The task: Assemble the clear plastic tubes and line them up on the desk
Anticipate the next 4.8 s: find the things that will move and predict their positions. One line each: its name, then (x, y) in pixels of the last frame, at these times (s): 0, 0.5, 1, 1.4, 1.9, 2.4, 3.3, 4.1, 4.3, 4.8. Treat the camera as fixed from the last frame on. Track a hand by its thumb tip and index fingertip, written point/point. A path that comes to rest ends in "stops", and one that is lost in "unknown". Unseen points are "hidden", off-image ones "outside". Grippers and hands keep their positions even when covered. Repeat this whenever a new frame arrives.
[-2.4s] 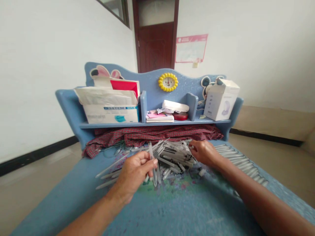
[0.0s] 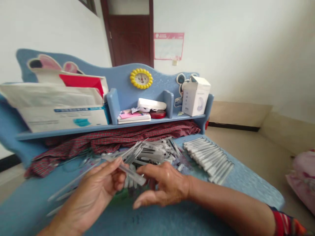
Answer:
clear plastic pen tube: (124, 168) (132, 188) hidden hidden hidden hidden hidden hidden hidden hidden
right hand: (135, 205)/(135, 179) (139, 199)/(130, 193) (190, 135)/(188, 139) (200, 142)/(199, 144) (202, 141)/(196, 144) (184, 160)/(181, 162) (163, 163)/(163, 162) (167, 161)/(170, 162) (169, 158)/(173, 161) (146, 172)/(150, 176)

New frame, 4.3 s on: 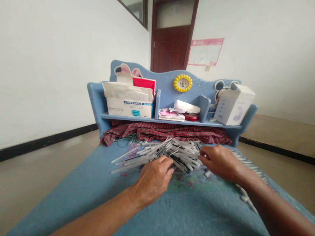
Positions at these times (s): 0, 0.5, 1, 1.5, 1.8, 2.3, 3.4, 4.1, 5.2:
left hand: (171, 169)/(175, 169) (174, 166)/(179, 163) (164, 157)/(168, 153) (155, 150)/(158, 149) (153, 149)/(155, 149) (157, 155)/(157, 161) (170, 153)/(170, 159) (173, 165)/(174, 169) (177, 178)/(177, 186)
right hand: (202, 156)/(204, 160) (187, 160)/(187, 165) (179, 153)/(178, 152) (184, 149)/(184, 151) (188, 143)/(189, 145) (191, 144)/(188, 146) (211, 163)/(208, 165) (205, 163)/(205, 166) (188, 175)/(190, 176)

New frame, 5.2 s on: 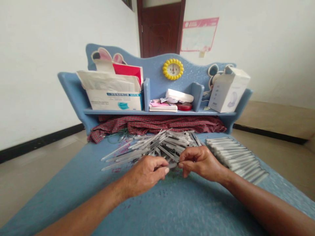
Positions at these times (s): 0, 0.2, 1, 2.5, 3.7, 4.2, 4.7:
left hand: (169, 171)/(169, 178) (169, 171)/(169, 179) (168, 172)/(169, 181) (167, 171)/(169, 177) (167, 171)/(169, 171) (165, 167)/(170, 170) (163, 168)/(167, 169)
right hand: (179, 167)/(182, 167) (178, 169)/(181, 170) (178, 171)/(179, 174) (178, 167)/(182, 173) (175, 169)/(185, 177) (174, 167)/(184, 176) (173, 170)/(180, 178)

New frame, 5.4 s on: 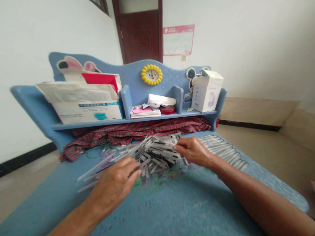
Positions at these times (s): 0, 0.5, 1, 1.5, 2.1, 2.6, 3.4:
clear plastic pen tube: hidden hidden (134, 169) (143, 171) (142, 170) (142, 172) (139, 171)
left hand: (141, 172)/(142, 171) (140, 173)/(141, 176) (140, 166)/(139, 166) (143, 166)/(144, 165) (144, 166)/(144, 165) (144, 167)/(143, 166) (142, 171)/(144, 170)
right hand: (174, 148)/(180, 156) (187, 162)/(189, 161) (191, 163)/(193, 167) (168, 191)/(172, 196) (167, 193)/(172, 197) (165, 188)/(168, 194) (163, 181)/(164, 183)

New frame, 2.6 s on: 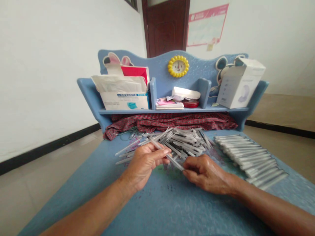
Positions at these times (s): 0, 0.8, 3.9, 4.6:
right hand: (187, 173)/(189, 179) (186, 167)/(186, 169) (233, 137)/(229, 139) (181, 178)/(186, 186)

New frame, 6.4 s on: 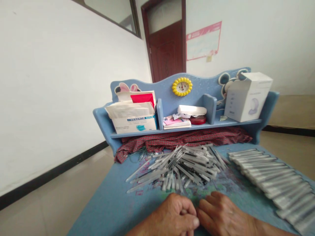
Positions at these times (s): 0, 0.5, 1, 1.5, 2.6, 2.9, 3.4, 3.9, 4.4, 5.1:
clear plastic pen tube: hidden hidden hidden hidden hidden hidden (159, 157) (151, 170) (155, 168) (157, 169)
left hand: (197, 225)/(197, 228) (202, 224)/(198, 227) (200, 229)/(198, 230) (202, 228)/(199, 231) (170, 160)/(169, 160) (168, 158)/(170, 161) (159, 150)/(158, 151) (155, 161)/(156, 160) (158, 166)/(159, 164) (160, 171)/(161, 170)
right hand: (200, 221)/(205, 225) (203, 221)/(205, 223) (200, 223)/(205, 226) (202, 224)/(206, 227) (200, 222)/(207, 226) (200, 223)/(207, 225) (205, 222)/(208, 226) (200, 196)/(199, 201) (182, 157)/(180, 160) (185, 149)/(184, 152)

